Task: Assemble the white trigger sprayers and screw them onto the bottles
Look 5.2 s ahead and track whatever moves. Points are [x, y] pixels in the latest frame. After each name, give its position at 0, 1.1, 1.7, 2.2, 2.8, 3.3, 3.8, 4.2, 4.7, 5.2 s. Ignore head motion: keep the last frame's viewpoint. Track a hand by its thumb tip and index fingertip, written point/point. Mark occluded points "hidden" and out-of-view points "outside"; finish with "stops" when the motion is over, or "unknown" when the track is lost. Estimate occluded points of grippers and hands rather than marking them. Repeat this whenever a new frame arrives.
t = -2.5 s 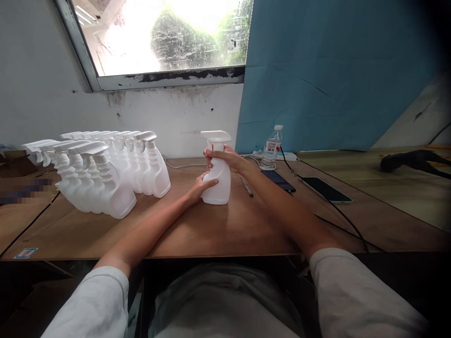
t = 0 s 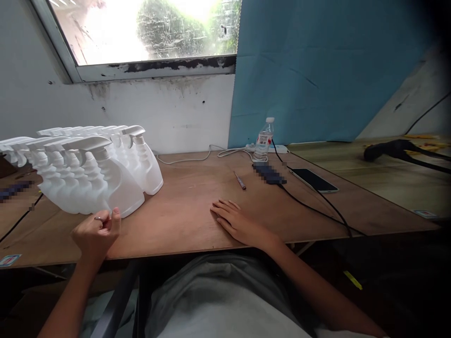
white plastic bottle: [121, 188] [116, 187] [118, 188] [118, 189] [136, 203] [200, 178] [210, 185] [208, 185] [201, 177] [193, 140]
white trigger sprayer head: [89, 146] [89, 146] [90, 147] [91, 147] [130, 178] [201, 122] [229, 139] [230, 142] [301, 108] [242, 152]
thin white dip tube: hidden hidden hidden hidden hidden hidden hidden hidden [248, 139] [253, 202]
left hand: [115, 212]/[104, 230] [115, 205]/[95, 192] [116, 205]/[102, 192] [119, 206]/[109, 198] [129, 221]/[119, 214] [195, 192]/[191, 176] [204, 185]/[206, 185] [203, 184]/[207, 185] [190, 176]/[199, 182] [198, 152]/[191, 148]

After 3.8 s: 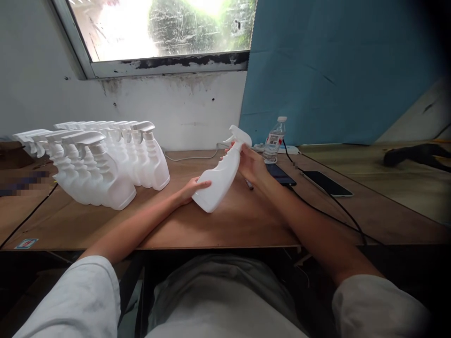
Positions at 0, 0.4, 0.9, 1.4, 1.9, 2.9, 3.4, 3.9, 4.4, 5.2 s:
white plastic bottle: [217, 182] [215, 182] [208, 175] [201, 137] [211, 134] stops
white trigger sprayer head: [240, 137] [240, 140] [320, 105] [252, 150] [231, 167] [201, 171] [202, 175] [203, 176] [206, 178] [202, 176]
small screwdriver: [249, 185] [249, 185] [249, 185] [249, 185] [249, 185] [249, 185] [243, 178] [233, 172] [227, 180] [225, 182]
thin white dip tube: hidden hidden [259, 137] [262, 194] [269, 185] [270, 191] [269, 185] [267, 176] stops
left hand: [211, 183]/[213, 183] [210, 182]/[214, 183] [198, 173]/[205, 180] [206, 150]/[199, 146] [215, 146]/[209, 142] [201, 158]/[203, 167] [205, 165]/[202, 169] stops
right hand: [241, 144]/[234, 147] [238, 148]/[234, 150] [319, 114]/[320, 117] [255, 154]/[253, 157] [238, 169]/[238, 176] [239, 166]/[237, 169] [235, 177]/[233, 173] [221, 168]/[216, 176] [216, 179]/[212, 182] [214, 177]/[210, 183]

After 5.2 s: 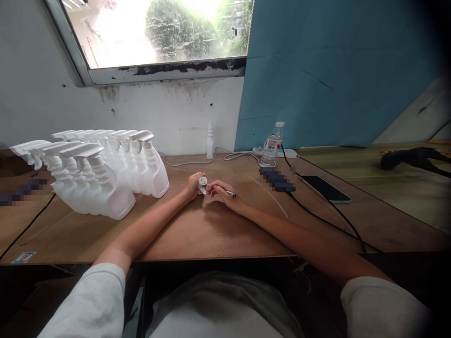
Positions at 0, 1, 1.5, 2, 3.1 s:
white trigger sprayer head: [202, 184] [216, 182] stops
white plastic bottle: [156, 174] [156, 174] [156, 174] [159, 173] [199, 183]
white trigger sprayer head: [142, 137] [142, 137] [147, 136] [152, 135] [238, 164]
small screwdriver: [225, 192] [235, 182] [231, 186] stops
left hand: [206, 174]/[203, 178] [215, 184]/[213, 174] [175, 126]/[174, 118] [155, 137]/[159, 129] [192, 183]/[199, 174]
right hand: [214, 186]/[210, 192] [229, 177]/[224, 180] [233, 183]/[226, 184] [230, 177]/[224, 178] [230, 169]/[233, 168]

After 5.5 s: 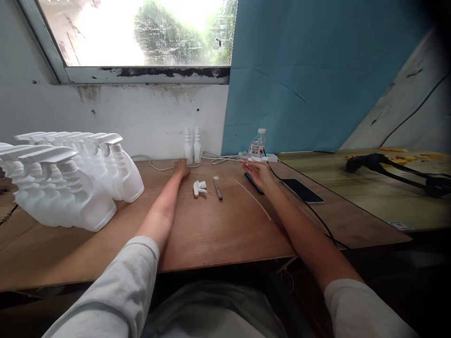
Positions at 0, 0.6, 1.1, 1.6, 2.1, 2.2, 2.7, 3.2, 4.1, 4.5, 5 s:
white trigger sprayer head: [252, 161] [226, 164] [197, 193] [199, 199] [202, 199] [202, 200] [192, 186] [194, 187] [193, 189] [191, 189] [195, 188]
small screwdriver: [218, 191] [218, 191] [218, 191] [218, 191] [218, 191] [218, 191] [213, 196] [215, 187] [210, 199] [214, 193] [221, 182]
thin white dip tube: hidden [256, 203] [232, 217] [229, 209] hidden hidden hidden [247, 203] stops
right hand: [247, 162]/[252, 159] [231, 167]/[231, 162] [199, 193]/[199, 198] [198, 193]/[207, 197] [211, 181]/[213, 180] [217, 181]/[218, 175] [218, 193]/[213, 196] [207, 187]/[207, 187] [201, 193]/[211, 201] [204, 188]/[208, 196] [210, 178]/[215, 185]

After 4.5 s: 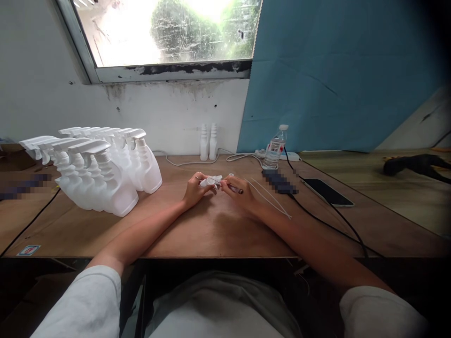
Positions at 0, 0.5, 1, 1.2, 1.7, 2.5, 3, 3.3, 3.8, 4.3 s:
white trigger sprayer head: [218, 178] [218, 178] [218, 178] [218, 178] [218, 178] [218, 178] [218, 178] [218, 178] [218, 178] [203, 185]
white trigger sprayer head: [208, 183] [211, 183] [212, 183] [212, 185] [212, 183] [216, 189] [214, 188] [212, 184] [199, 175] [193, 174]
small screwdriver: [233, 188] [240, 177] [240, 180] [238, 183] [241, 179] [240, 178] [240, 179] [235, 184] [234, 183] [215, 181]
left hand: [214, 185]/[209, 182] [216, 187]/[211, 182] [217, 188]/[212, 182] [218, 189]/[213, 184] [216, 187]/[212, 183] [219, 189]/[214, 185] [217, 185]/[214, 182] [216, 183]/[213, 181] [199, 171]/[198, 171] [196, 177]/[192, 173]
right hand: [222, 182]/[225, 191] [228, 173]/[233, 181] [229, 176]/[233, 185] [227, 179]/[234, 188] [231, 173]/[235, 182] [232, 173]/[236, 177] [231, 173]/[232, 180] [225, 180]/[225, 181] [223, 181]/[224, 182] [208, 182]/[207, 183]

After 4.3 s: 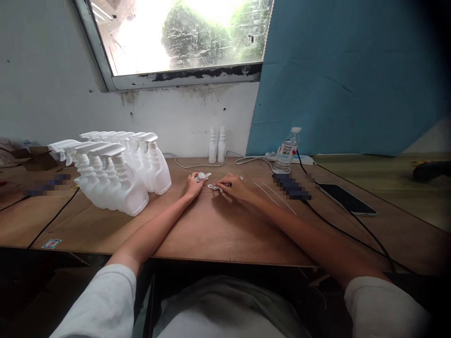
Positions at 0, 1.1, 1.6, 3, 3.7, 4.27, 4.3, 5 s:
white trigger sprayer head: [214, 188] [226, 188] stops
white trigger sprayer head: [202, 177] [218, 182] [213, 183] stops
white plastic bottle: [159, 172] [159, 172] [158, 163] [204, 165] [208, 169] [204, 174] [201, 172] [204, 148]
white trigger sprayer head: [149, 139] [149, 139] [148, 138] hidden [241, 174] [270, 148] [276, 148] [284, 154]
small screwdriver: [225, 184] [250, 172] [248, 175] hidden [247, 172] [275, 165] [276, 164] hidden
left hand: [204, 180]/[201, 176] [216, 189]/[218, 181] [168, 159]/[161, 150] [193, 173]/[194, 163] [197, 175]/[199, 165] [187, 170]/[191, 170] [185, 169]/[189, 169] [199, 157]/[197, 155]
right hand: [217, 185]/[215, 186] [244, 170]/[244, 179] [243, 167]/[242, 178] unknown

